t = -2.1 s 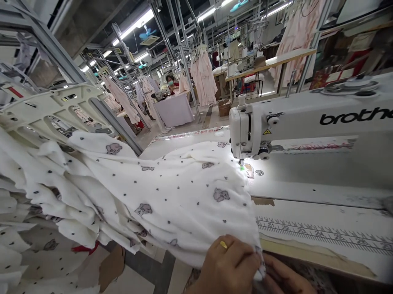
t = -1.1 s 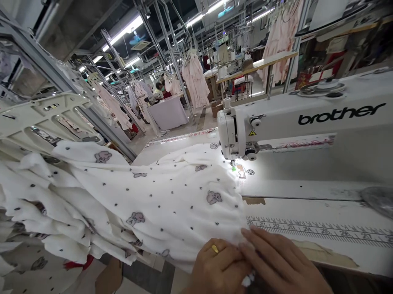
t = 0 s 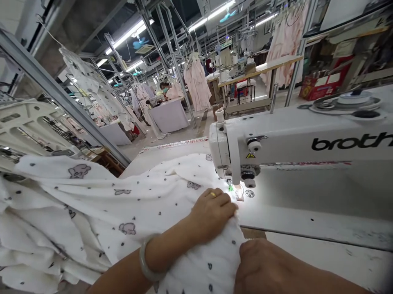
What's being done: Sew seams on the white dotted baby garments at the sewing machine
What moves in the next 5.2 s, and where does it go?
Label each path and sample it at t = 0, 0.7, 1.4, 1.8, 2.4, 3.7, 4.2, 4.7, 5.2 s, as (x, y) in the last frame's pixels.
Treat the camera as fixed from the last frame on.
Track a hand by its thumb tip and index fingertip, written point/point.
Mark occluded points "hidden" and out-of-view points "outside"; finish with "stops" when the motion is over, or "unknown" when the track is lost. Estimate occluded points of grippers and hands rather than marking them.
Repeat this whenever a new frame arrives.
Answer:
white dotted bear-print garment: (163, 208) (163, 205) (164, 204) (163, 203) (163, 201) (164, 195) stops
left hand: (231, 208)/(232, 208) (227, 208)/(234, 200) (221, 203)/(234, 198) (220, 218)/(236, 208) (228, 213)/(233, 212) (226, 200)/(229, 199) (235, 211)/(230, 208) (224, 202)/(220, 210) (236, 216)/(232, 209)

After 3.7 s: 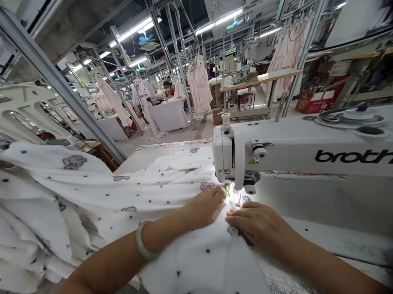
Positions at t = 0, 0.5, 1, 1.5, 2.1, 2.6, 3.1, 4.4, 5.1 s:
white dotted bear-print garment: (160, 194) (163, 194) (161, 193) (160, 195) (160, 196) (163, 189) (162, 190) (160, 187) (160, 186)
left hand: (222, 204)/(226, 203) (231, 216)/(226, 213) (221, 206)/(216, 214) (232, 221)/(228, 213) (228, 219)/(231, 219) (222, 209)/(224, 209) (222, 206)/(225, 207) (229, 214)/(233, 216) (217, 215)/(227, 214)
right hand: (235, 217)/(227, 226) (236, 209)/(227, 210) (235, 216)/(229, 223) (238, 231)/(241, 241) (239, 228)/(242, 236) (237, 211)/(229, 208) (238, 210)/(233, 209) (233, 271)/(220, 248) (238, 273)/(224, 260)

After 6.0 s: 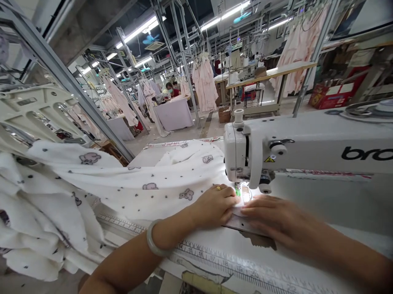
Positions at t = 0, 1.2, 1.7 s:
left hand: (230, 208)/(239, 206) (232, 209)/(235, 207) (227, 198)/(236, 194)
right hand: (252, 225)/(238, 216) (248, 218)/(239, 211) (248, 212)/(239, 200)

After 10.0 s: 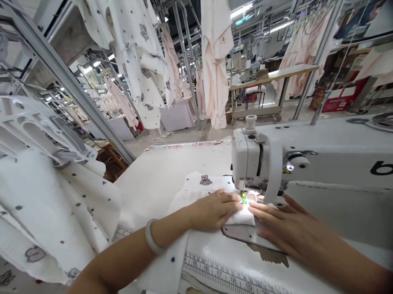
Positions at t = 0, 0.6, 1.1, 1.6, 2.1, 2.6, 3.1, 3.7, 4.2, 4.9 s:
white dotted garment with ruffle: (195, 203) (193, 201) (192, 203) (191, 200) (191, 200) (189, 200) (188, 197) (194, 241) (202, 241) (205, 247)
left hand: (234, 212)/(245, 212) (231, 212)/(243, 213) (233, 216)/(246, 223) (235, 207)/(245, 208) (237, 210)/(248, 213) (231, 206)/(245, 204) (232, 202)/(241, 200) (223, 221)/(222, 209) (248, 224)/(238, 206) (237, 231)/(249, 226)

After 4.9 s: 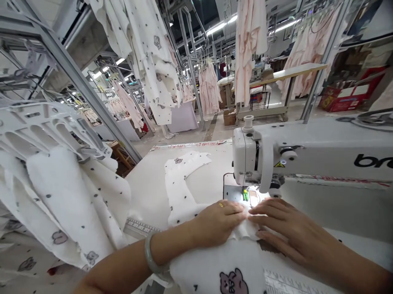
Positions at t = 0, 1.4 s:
white dotted garment with ruffle: (209, 237) (208, 228)
left hand: (238, 223)/(250, 220) (238, 212)/(248, 208)
right hand: (257, 234)/(247, 224) (257, 226)/(244, 205)

